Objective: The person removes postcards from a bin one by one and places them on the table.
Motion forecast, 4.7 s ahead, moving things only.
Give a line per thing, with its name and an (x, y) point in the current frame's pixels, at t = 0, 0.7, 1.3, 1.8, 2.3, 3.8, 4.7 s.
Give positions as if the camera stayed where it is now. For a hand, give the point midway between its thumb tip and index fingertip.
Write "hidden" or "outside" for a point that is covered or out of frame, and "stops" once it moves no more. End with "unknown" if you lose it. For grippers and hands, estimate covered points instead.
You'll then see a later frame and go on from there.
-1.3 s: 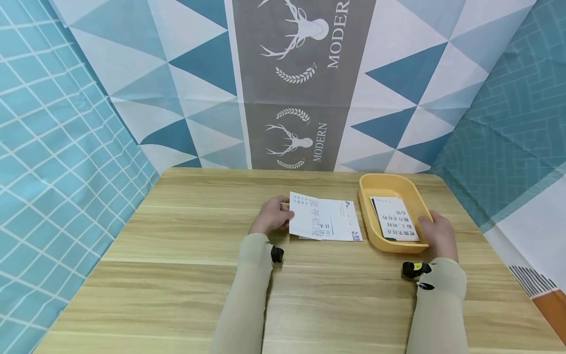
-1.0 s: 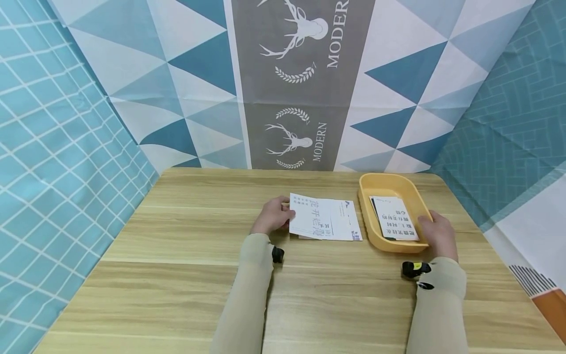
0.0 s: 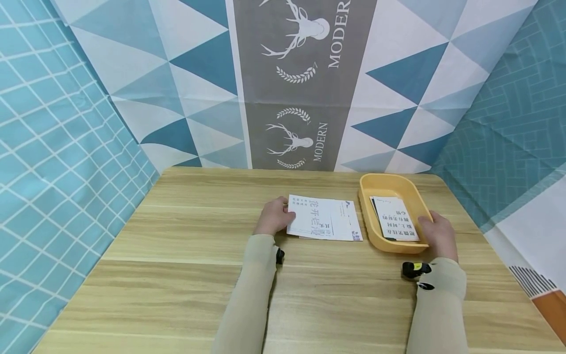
white postcard with pale blue lettering: (306, 216) (307, 217) (308, 218) (308, 218) (308, 218) (293, 218) (293, 218)
left hand: (285, 209) (285, 212) (286, 213) (286, 214) (284, 215) (330, 205) (399, 233)

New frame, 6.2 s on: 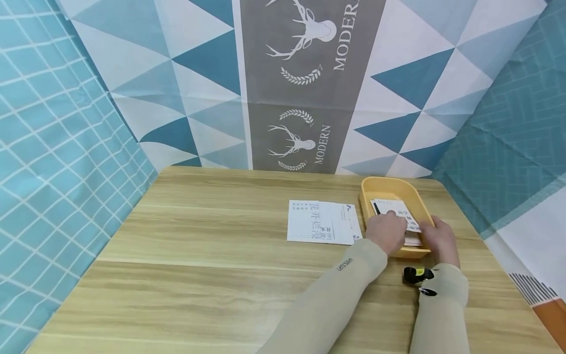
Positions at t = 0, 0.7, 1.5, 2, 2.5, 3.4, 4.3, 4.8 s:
white postcard with bold dark characters: (398, 213) (406, 213) (410, 196) (360, 209) (304, 192) (294, 212) (294, 218) (294, 218)
left hand: (397, 235) (397, 226) (396, 210) (340, 201) (286, 186) (276, 198) (276, 204) (278, 206)

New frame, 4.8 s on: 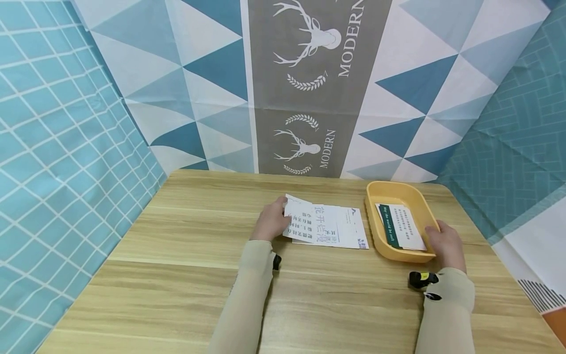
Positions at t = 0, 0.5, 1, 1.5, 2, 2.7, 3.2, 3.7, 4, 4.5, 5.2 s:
left hand: (283, 208) (281, 211) (281, 217) (281, 219) (280, 220) (280, 220) (280, 220) (280, 220) (283, 218) (386, 242) (405, 245)

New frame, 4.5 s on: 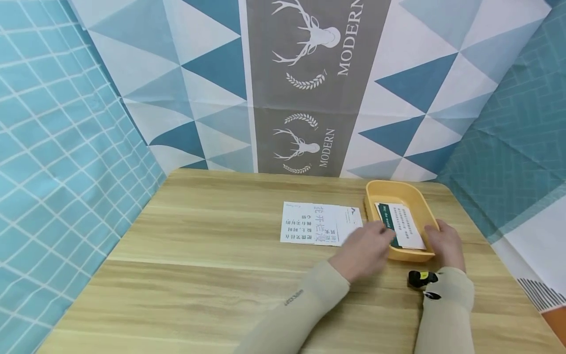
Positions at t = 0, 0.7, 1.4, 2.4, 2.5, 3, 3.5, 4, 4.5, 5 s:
white postcard with green stripe: (401, 226) (401, 226) (400, 217) (401, 215) (402, 215) (405, 214) (411, 220) (414, 216) (412, 206) (323, 199)
left hand: (385, 242) (405, 245) (402, 235) (404, 231) (405, 230) (406, 230) (408, 224) (409, 222) (393, 210) (309, 196)

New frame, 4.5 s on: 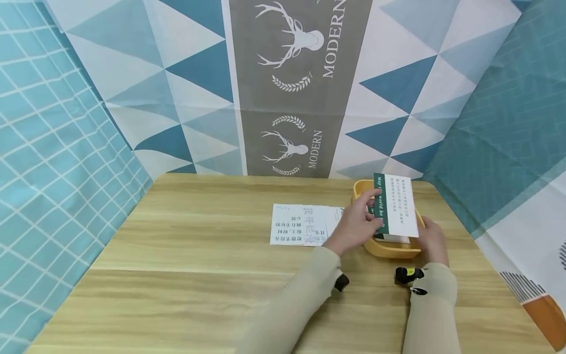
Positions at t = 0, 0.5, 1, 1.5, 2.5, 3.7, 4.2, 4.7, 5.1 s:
white postcard with green stripe: (395, 205) (309, 200) (281, 196) (274, 207) (277, 222) stops
left hand: (379, 209) (296, 197) (263, 190) (258, 202) (261, 218) stops

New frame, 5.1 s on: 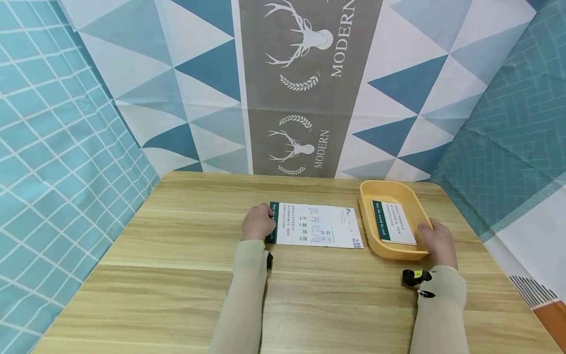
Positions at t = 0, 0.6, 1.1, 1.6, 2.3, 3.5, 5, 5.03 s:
left hand: (266, 220) (266, 220) (266, 221) (266, 221) (266, 221) (266, 221) (386, 233) (387, 233)

